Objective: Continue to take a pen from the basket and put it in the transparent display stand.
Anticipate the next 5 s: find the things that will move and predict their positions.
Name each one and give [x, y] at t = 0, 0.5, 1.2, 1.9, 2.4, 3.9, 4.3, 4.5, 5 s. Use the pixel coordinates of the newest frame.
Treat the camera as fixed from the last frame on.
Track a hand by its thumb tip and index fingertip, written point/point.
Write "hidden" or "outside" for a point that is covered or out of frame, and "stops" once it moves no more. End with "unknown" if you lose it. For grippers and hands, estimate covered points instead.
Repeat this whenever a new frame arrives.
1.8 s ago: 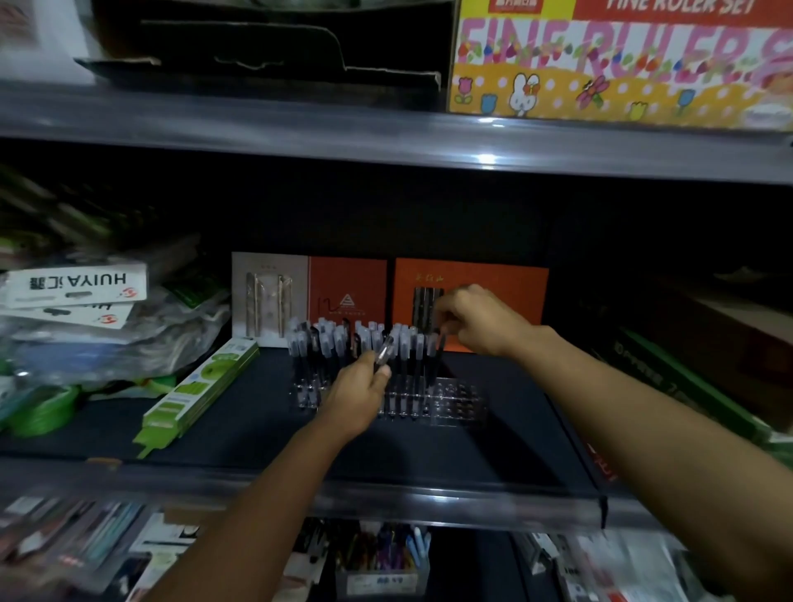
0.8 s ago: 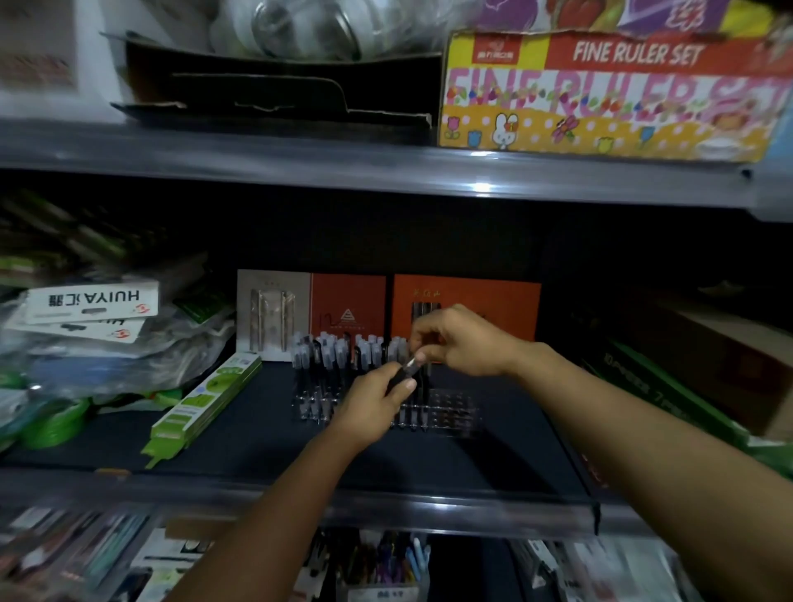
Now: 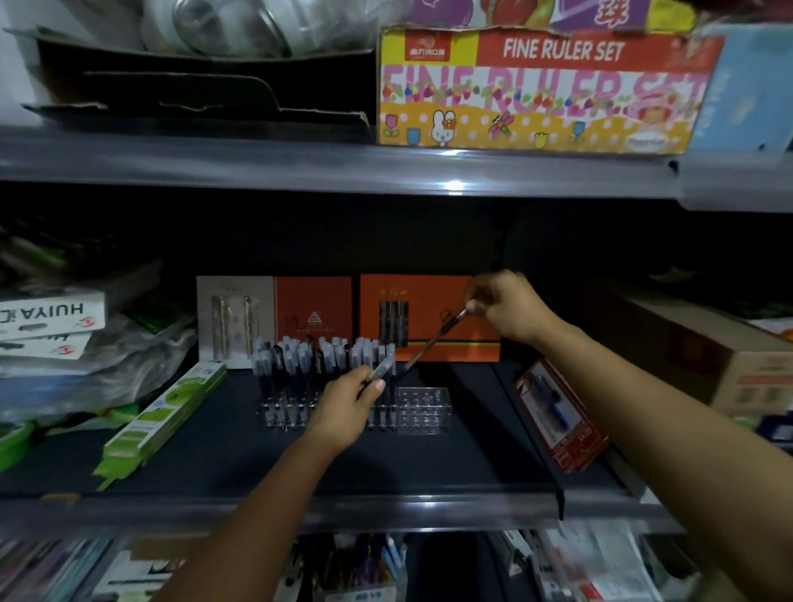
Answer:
black gel pen: [435, 339] [417, 358] [401, 363] hidden hidden hidden hidden hidden hidden
black gel pen: [378, 372] [381, 369] [372, 366] [391, 349] [421, 353] [393, 378] hidden hidden hidden
left hand: [382, 381]/[375, 398] [388, 374]/[384, 390] [377, 373]/[374, 390] [383, 377]/[376, 394] [366, 402]/[372, 405] [339, 399]/[351, 401] [230, 442]/[243, 437] [112, 521]/[123, 508] outside
right hand: [472, 303]/[467, 306] [433, 327]/[424, 331] [401, 334]/[398, 338] [415, 322]/[415, 325] [434, 322]/[427, 327] [392, 351]/[387, 349] [280, 425]/[280, 419] [170, 488]/[169, 488] outside

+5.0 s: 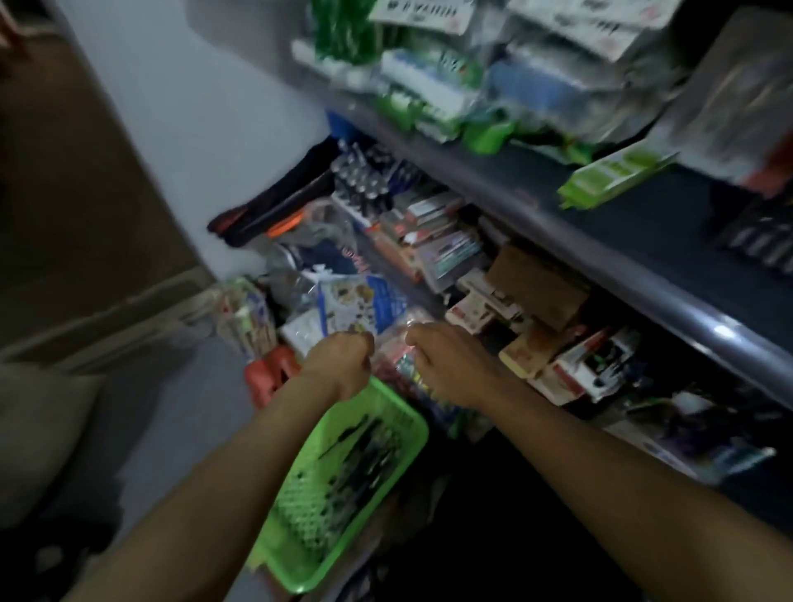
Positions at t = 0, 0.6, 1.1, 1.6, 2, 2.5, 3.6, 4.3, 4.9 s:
bunch of black gel pens: [359, 469] [363, 449] [374, 453] [376, 451] [380, 446] [378, 433] outside outside outside
left hand: [361, 357]/[367, 348] [369, 466]/[343, 443] [374, 500]/[356, 442] [371, 478]/[358, 442] [381, 462]/[361, 449] [372, 445]/[362, 437] outside outside outside
right hand: [417, 344]/[415, 340] [391, 407]/[390, 409] [393, 409]/[392, 410] [396, 410]/[395, 412] [396, 410]/[396, 410] [406, 402]/[403, 401] outside unknown

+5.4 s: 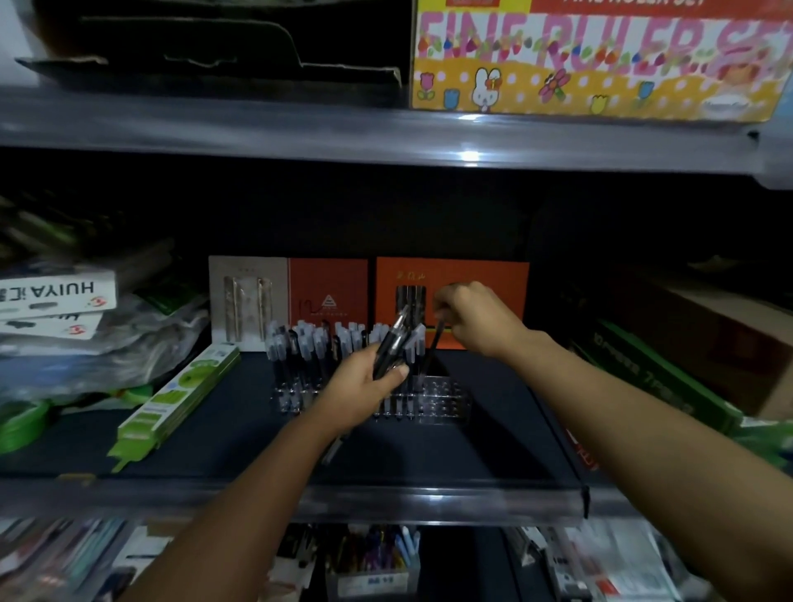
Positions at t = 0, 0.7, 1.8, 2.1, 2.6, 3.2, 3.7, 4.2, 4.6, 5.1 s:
black gel pen: [435, 344] [423, 358] hidden hidden hidden hidden hidden hidden hidden hidden
black gel pen: hidden hidden [423, 311] [441, 293] [444, 323] [441, 342] [435, 351] [437, 353] [434, 354] hidden
left hand: [406, 367]/[397, 374] [404, 365]/[403, 369] [408, 370]/[415, 358] [393, 369]/[391, 369] [402, 362]/[402, 358] [406, 350]/[408, 349] [402, 353]/[403, 342] [402, 354]/[401, 336] [399, 356]/[398, 346] [406, 355]/[405, 340]
right hand: [458, 317]/[443, 320] [427, 337]/[421, 333] [448, 277]/[442, 282] [485, 252]/[468, 253] [474, 276]/[460, 280] [457, 310]/[440, 313] [452, 326]/[437, 323] [456, 329]/[439, 331] [445, 330]/[434, 330] [426, 325]/[415, 308]

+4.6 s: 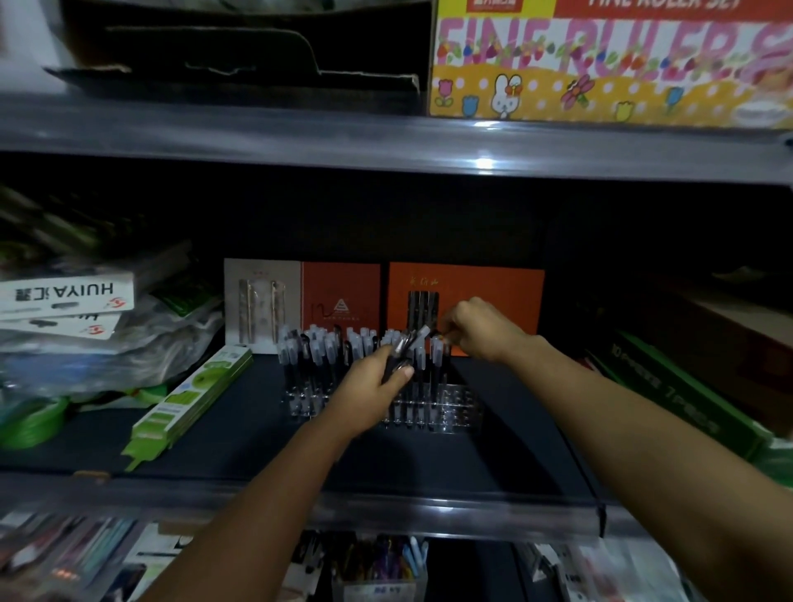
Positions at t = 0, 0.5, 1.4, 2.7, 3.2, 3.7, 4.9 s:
bunch of black gel pens: [399, 355] [408, 354] [397, 359] [395, 368] [390, 370] [404, 368] [398, 373]
black gel pen: hidden [423, 340] [470, 337] [448, 362] [445, 364] hidden hidden
black gel pen: hidden hidden hidden hidden hidden [413, 356] [459, 365]
left hand: [411, 364]/[411, 353] [418, 362]/[417, 347] [412, 366]/[402, 339] [407, 379]/[405, 376] [401, 379]/[401, 374] [416, 376]/[415, 379] [405, 383]/[398, 392]
right hand: [458, 337]/[446, 337] [439, 333]/[428, 315] [501, 299]/[482, 302] [465, 342]/[451, 341] [445, 359]/[438, 346] [417, 360]/[410, 349] [476, 330]/[475, 333]

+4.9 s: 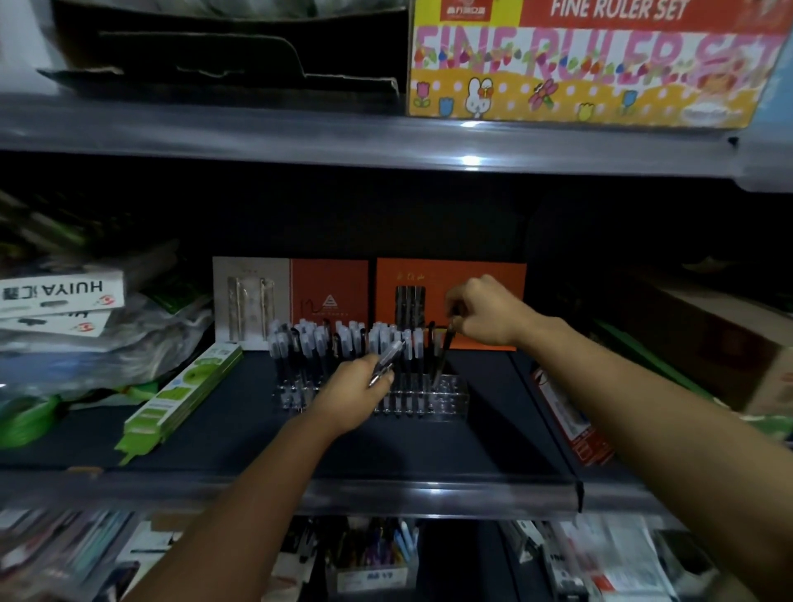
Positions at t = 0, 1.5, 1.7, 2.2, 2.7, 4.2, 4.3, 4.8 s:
bunch of black gel pens: [385, 362] [395, 369] [400, 362] [413, 358] [407, 364] [405, 362] [410, 362] [415, 357]
black gel pen: hidden [435, 338] [463, 329] [461, 342] [445, 352] hidden hidden hidden
black gel pen: hidden hidden hidden hidden hidden [481, 323] [483, 327] [459, 345]
left hand: [393, 372]/[386, 381] [407, 373]/[398, 385] [403, 370]/[395, 381] [420, 368]/[412, 372] [415, 372]/[406, 381] [412, 367]/[403, 378] [415, 367]/[407, 379] [420, 362]/[421, 360]
right hand: [459, 320]/[459, 323] [470, 316]/[472, 318] [505, 302]/[503, 303] [486, 304]/[474, 306] [457, 331]/[444, 333] [521, 288]/[513, 292] [523, 288]/[514, 293] [480, 312]/[469, 316]

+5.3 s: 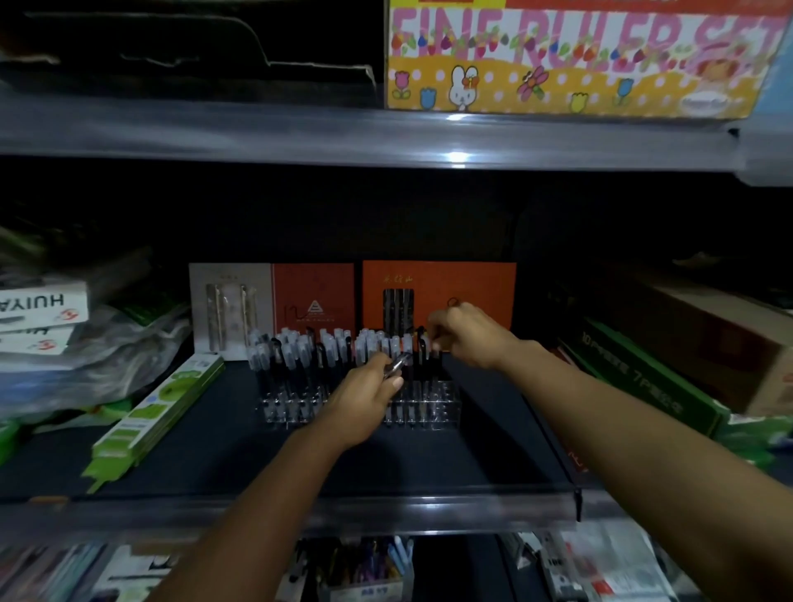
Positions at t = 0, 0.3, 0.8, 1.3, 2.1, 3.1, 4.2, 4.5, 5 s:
black gel pen: hidden hidden [417, 347] [456, 343] [445, 355] [431, 362] hidden hidden hidden
black gel pen: hidden hidden hidden [395, 362] [393, 367] [395, 366] [466, 355] [456, 350] [449, 360]
left hand: [401, 375]/[396, 377] [399, 369]/[395, 381] [418, 363]/[422, 358] [408, 361]/[397, 361] [400, 371]/[400, 377] [398, 373]/[398, 379] [402, 385]/[411, 384] [392, 399]/[403, 401] [392, 405]/[402, 407]
right hand: [450, 341]/[435, 343] [427, 338]/[427, 330] [427, 338]/[424, 338] [482, 304]/[475, 307] [462, 324]/[456, 333] [443, 353]/[435, 353] [484, 315]/[476, 317] [470, 315]/[464, 314] [460, 330]/[451, 328]

